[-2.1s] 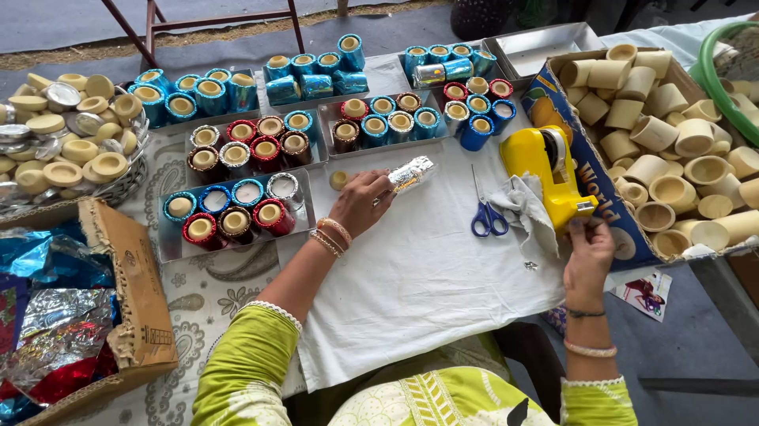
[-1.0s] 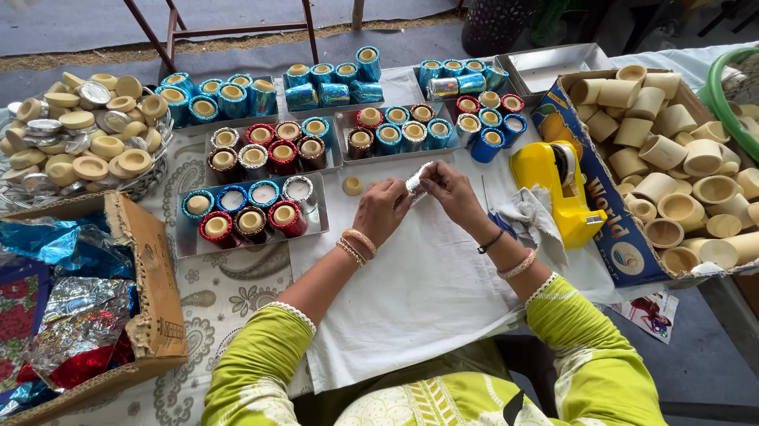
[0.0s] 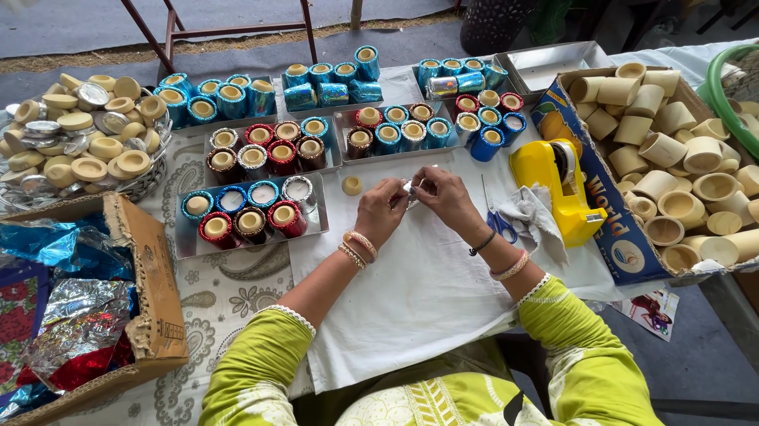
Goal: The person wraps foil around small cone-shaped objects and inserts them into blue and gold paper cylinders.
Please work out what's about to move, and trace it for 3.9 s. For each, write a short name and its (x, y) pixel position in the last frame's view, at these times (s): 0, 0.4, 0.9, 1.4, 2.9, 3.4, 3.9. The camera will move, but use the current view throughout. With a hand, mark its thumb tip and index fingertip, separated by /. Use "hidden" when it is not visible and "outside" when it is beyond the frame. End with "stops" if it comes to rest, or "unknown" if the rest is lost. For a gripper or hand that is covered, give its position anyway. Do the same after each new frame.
left hand: (407, 198)/(405, 189) (406, 198)/(404, 186) (407, 198)/(405, 190) (408, 198)/(406, 190) (410, 202)/(405, 185) (411, 205)/(394, 177) (416, 207)/(403, 169)
right hand: (414, 188)/(418, 183) (412, 189)/(417, 163) (433, 176)/(432, 165) (414, 187)/(413, 185) (415, 189)/(430, 156) (424, 177)/(426, 160) (425, 193)/(425, 157)

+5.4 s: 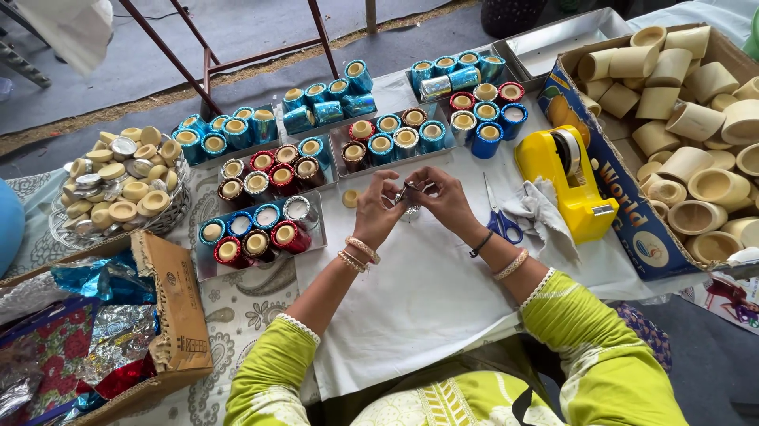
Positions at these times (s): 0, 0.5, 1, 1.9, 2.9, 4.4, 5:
left hand: (410, 201)/(398, 177) (410, 198)/(397, 179) (411, 199)/(395, 178) (409, 190)/(397, 176) (408, 190)/(402, 176) (393, 201)/(398, 198) (403, 212)/(409, 202)
right hand: (409, 193)/(410, 181) (411, 189)/(406, 182) (408, 187)/(403, 177) (413, 197)/(413, 170) (425, 193)/(424, 184) (411, 199)/(411, 186) (420, 190)/(416, 175)

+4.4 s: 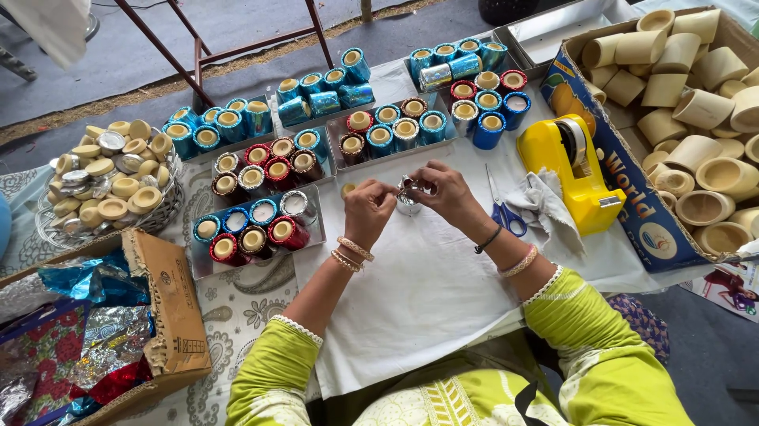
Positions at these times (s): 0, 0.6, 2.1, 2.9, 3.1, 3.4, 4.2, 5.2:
left hand: (391, 194)/(396, 192) (401, 206)/(407, 196) (404, 211)/(407, 200) (403, 212)/(407, 200) (403, 211)/(408, 199) (401, 210)/(407, 199) (401, 196)/(403, 189) (403, 204)/(411, 189)
right hand: (409, 192)/(409, 179) (418, 183)/(414, 168) (411, 188)/(410, 182) (418, 183)/(413, 172) (416, 186)/(410, 177) (414, 189)/(412, 182) (417, 188)/(414, 182) (421, 180)/(420, 174)

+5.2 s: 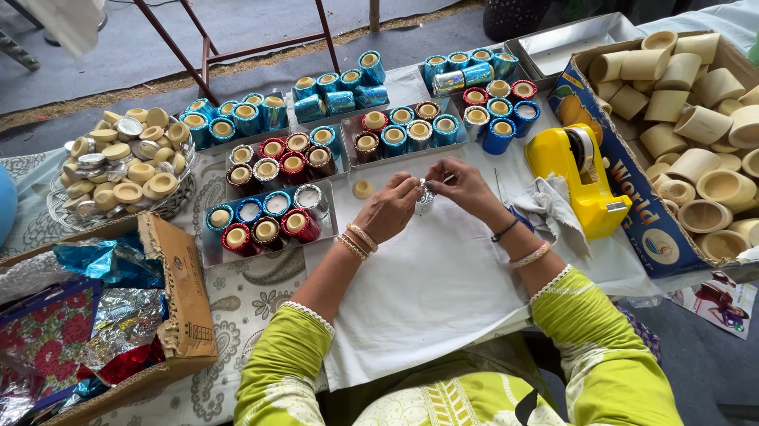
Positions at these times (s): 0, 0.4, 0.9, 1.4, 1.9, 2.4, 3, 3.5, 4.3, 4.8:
right hand: (431, 182)/(430, 177) (443, 171)/(440, 165) (633, 199)/(635, 199) (615, 193)/(624, 193) (622, 189)/(628, 193) (624, 214)/(634, 215) (602, 233)/(603, 234) (437, 183)/(441, 179) (423, 187)/(427, 170) (427, 183)/(436, 172)

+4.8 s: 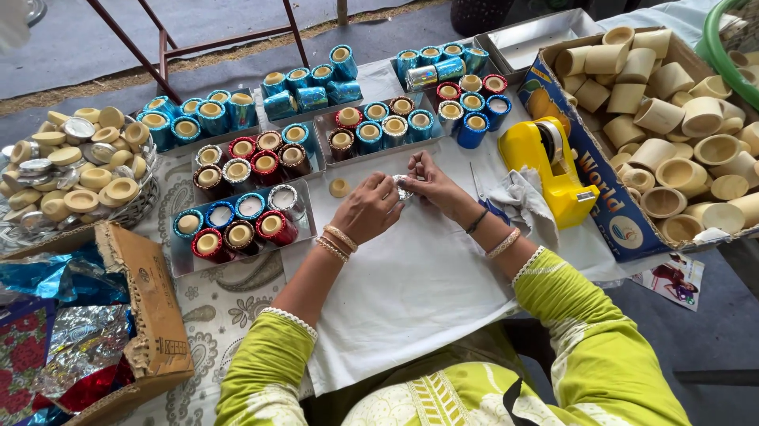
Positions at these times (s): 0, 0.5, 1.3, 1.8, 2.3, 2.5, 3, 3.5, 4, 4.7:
silver foil-wrapped cylinder: (402, 189) (401, 189) (399, 191) (388, 184) (390, 185) (388, 184) (390, 186) (388, 187) (379, 187) (391, 185)
left hand: (401, 206)/(395, 193) (406, 205)/(396, 175) (401, 206)/(395, 189) (391, 198)/(386, 181) (385, 199)/(386, 181) (382, 197)/(382, 184) (381, 192)/(382, 184) (383, 191)/(380, 183) (385, 192)/(377, 172) (385, 190)/(381, 184)
right hand: (402, 180)/(410, 168) (417, 162)/(409, 174) (489, 154)/(495, 150) (578, 184)/(586, 183) (586, 194)/(587, 190) (588, 204)/(597, 200) (553, 222)/(554, 221) (395, 182)/(398, 177) (385, 188)/(390, 178) (408, 167)/(408, 152)

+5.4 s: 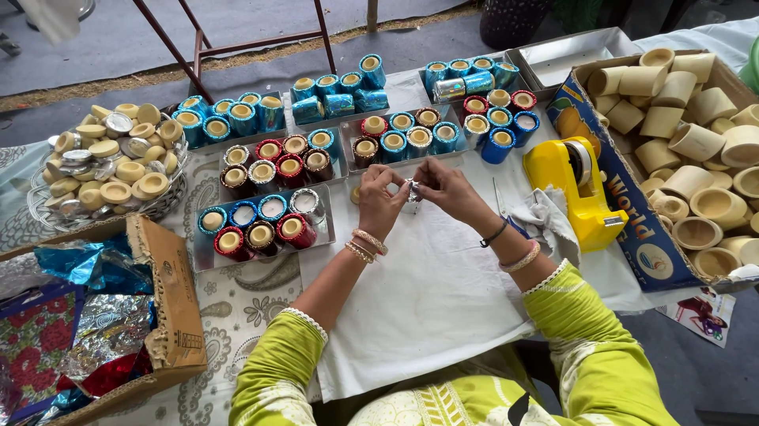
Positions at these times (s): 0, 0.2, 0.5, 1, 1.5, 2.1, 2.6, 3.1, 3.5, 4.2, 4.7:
left hand: (409, 185)/(404, 183) (410, 187)/(404, 186) (410, 188)/(401, 181) (397, 184)/(400, 177) (388, 178)/(395, 169) (381, 179)/(393, 177) (395, 198)/(397, 181) (404, 193)/(411, 180) (406, 186)/(408, 178) (405, 188)/(406, 177) (398, 185)/(410, 173)
right hand: (415, 187)/(419, 180) (412, 190)/(419, 182) (412, 194)/(418, 185) (428, 172)/(430, 168) (430, 178)/(421, 164) (413, 201)/(400, 169) (423, 177)/(411, 165) (429, 189)/(422, 182) (418, 186)/(419, 178) (415, 179)/(424, 172) (424, 179)/(420, 171)

